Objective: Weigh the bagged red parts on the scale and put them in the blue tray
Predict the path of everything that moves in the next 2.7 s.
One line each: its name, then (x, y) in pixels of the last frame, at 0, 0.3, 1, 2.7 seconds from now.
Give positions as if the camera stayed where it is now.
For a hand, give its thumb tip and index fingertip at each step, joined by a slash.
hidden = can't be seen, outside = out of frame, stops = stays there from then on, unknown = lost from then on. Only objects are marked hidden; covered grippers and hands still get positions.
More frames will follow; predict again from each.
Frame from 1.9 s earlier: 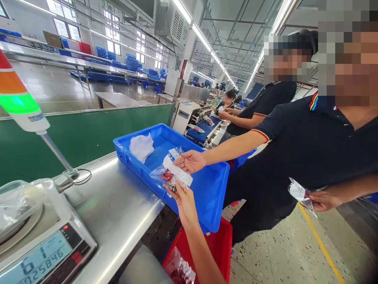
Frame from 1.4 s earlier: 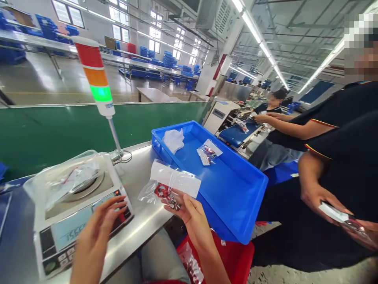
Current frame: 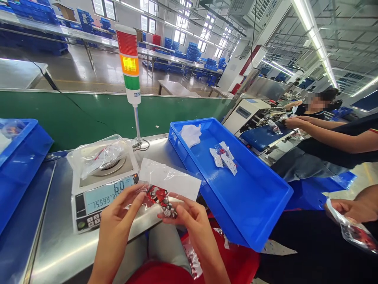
clear bag of red parts: (165, 189) (161, 188) (156, 189) (134, 248)
left hand: (146, 192)/(145, 187) (143, 195)/(141, 191) (145, 195)/(141, 186) (126, 236)/(135, 237)
right hand: (175, 204)/(166, 194) (171, 197)/(168, 192) (178, 187)/(169, 179) (162, 237)/(145, 233)

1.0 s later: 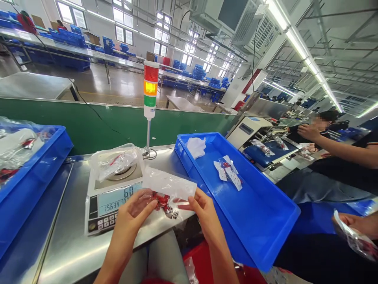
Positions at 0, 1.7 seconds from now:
clear bag of red parts: (167, 195) (140, 255)
left hand: (158, 199)/(152, 192) (136, 239)/(141, 244)
right hand: (188, 193)/(178, 186) (168, 246)/(150, 242)

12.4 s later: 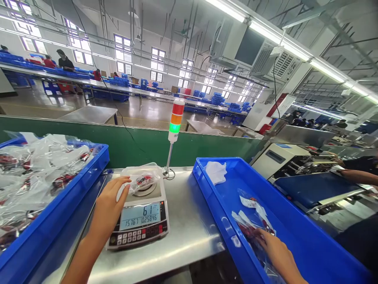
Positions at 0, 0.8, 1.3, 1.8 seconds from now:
clear bag of red parts: (142, 183) (143, 172) hidden hidden
clear bag of red parts: (250, 231) (242, 198) (143, 182) (145, 180)
left hand: (129, 185)/(131, 182) (140, 169)/(140, 171) unknown
right hand: (258, 237)/(252, 235) (249, 184)/(243, 186) (167, 176)/(164, 175) unknown

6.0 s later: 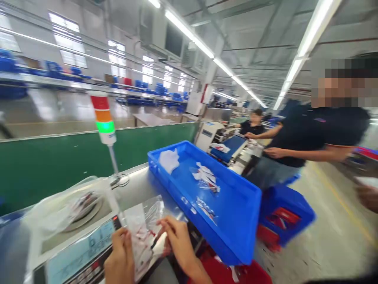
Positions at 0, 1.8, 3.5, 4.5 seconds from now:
clear bag of red parts: (144, 233) (58, 227) hidden hidden
clear bag of red parts: hidden hidden (204, 194) (65, 205)
left hand: (130, 233)/(130, 231) outside outside/(6, 258) unknown
right hand: (160, 220)/(152, 228) (199, 201)/(198, 194) unknown

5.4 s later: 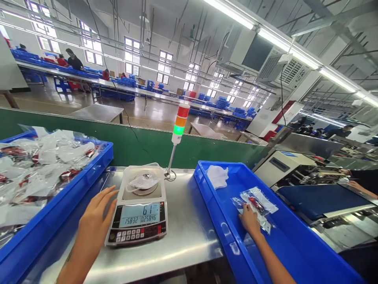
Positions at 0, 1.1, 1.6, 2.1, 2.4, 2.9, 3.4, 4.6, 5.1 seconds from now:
clear bag of red parts: (253, 214) (147, 184) (147, 184) (147, 184) (146, 182) (89, 150) hidden hidden hidden
clear bag of red parts: hidden hidden (253, 215) (246, 214) (248, 209) (155, 170) (143, 180) (150, 175) hidden
clear bag of red parts: hidden hidden hidden hidden hidden (256, 218) (256, 218) (219, 185) (144, 178)
right hand: (242, 213)/(242, 206) (162, 184)/(156, 182) (238, 209)/(244, 205) (238, 218)/(239, 216) (244, 213)/(244, 214) (154, 176)/(156, 175) (228, 187)/(231, 183) (217, 190)/(220, 184) (168, 172)/(163, 169)

